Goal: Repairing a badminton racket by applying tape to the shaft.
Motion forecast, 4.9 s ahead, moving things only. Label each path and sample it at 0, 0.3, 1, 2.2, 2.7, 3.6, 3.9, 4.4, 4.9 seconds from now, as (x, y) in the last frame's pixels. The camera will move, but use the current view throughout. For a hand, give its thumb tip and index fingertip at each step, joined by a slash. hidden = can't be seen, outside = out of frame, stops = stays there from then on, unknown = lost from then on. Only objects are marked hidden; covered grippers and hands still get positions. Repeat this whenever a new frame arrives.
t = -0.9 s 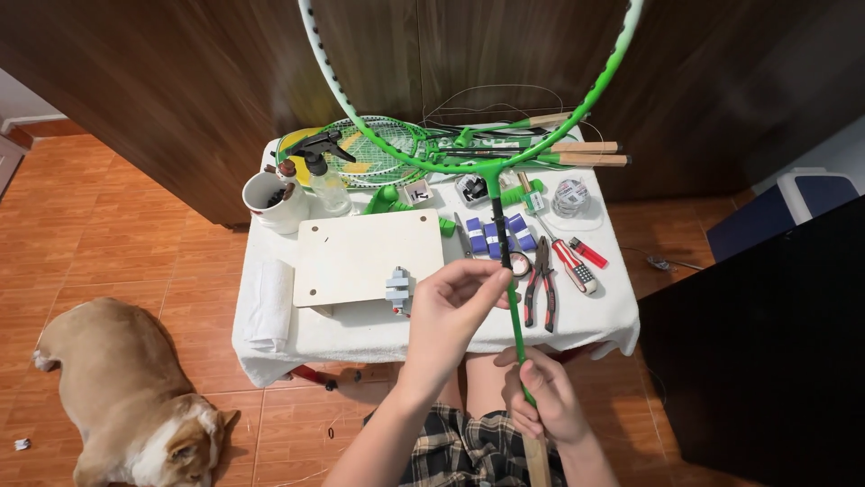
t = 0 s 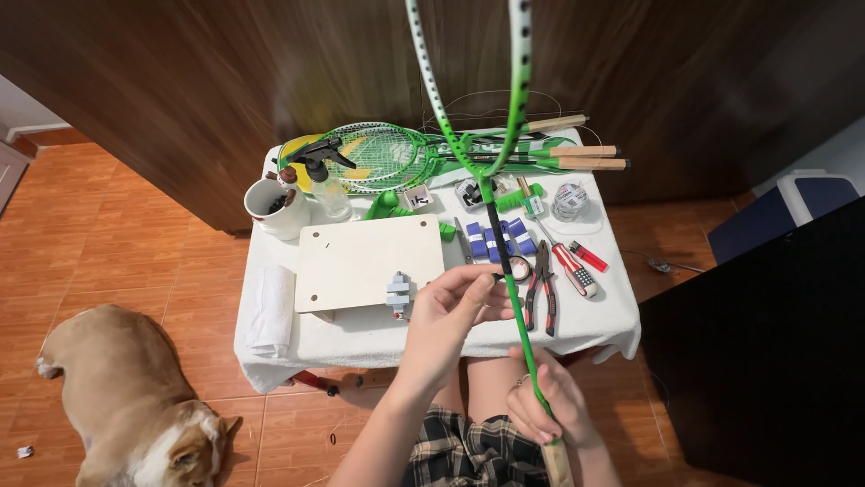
unstrung green and white badminton racket: (491, 208) (497, 211) (487, 220) (495, 221) (495, 222) (492, 224) (494, 213) (449, 214) (465, 222)
strip of black tape: (503, 272) (506, 274) (494, 275) (504, 278) (502, 277) (503, 278) (498, 259) (462, 265) (466, 269)
left hand: (487, 277)/(505, 270) (501, 290)/(501, 271) (484, 275)/(486, 275) (489, 292)/(494, 280) (494, 291)/(497, 284) (484, 281)/(497, 281) (509, 317)/(527, 318) (448, 300)/(471, 319) (456, 298)/(471, 319)
right hand: (549, 365)/(506, 357) (535, 363)/(503, 352) (532, 364)/(507, 341) (543, 367)/(508, 347) (521, 367)/(512, 340) (545, 364)/(513, 377) (518, 350)/(493, 368) (496, 272)/(473, 248) (481, 267)/(472, 267)

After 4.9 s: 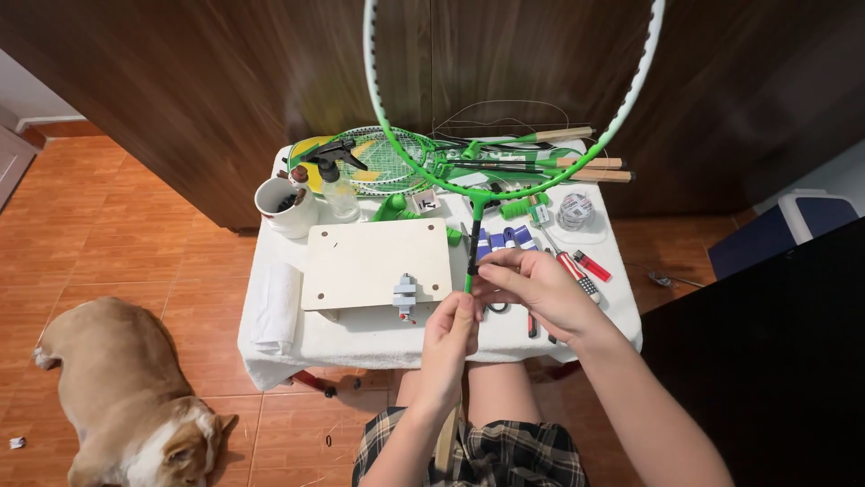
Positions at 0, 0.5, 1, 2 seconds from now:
left hand: (464, 298)/(478, 319) (476, 287)/(486, 306) stops
right hand: (490, 268)/(480, 268) (491, 272)/(479, 267) (506, 261)/(488, 258) (495, 271)/(484, 258)

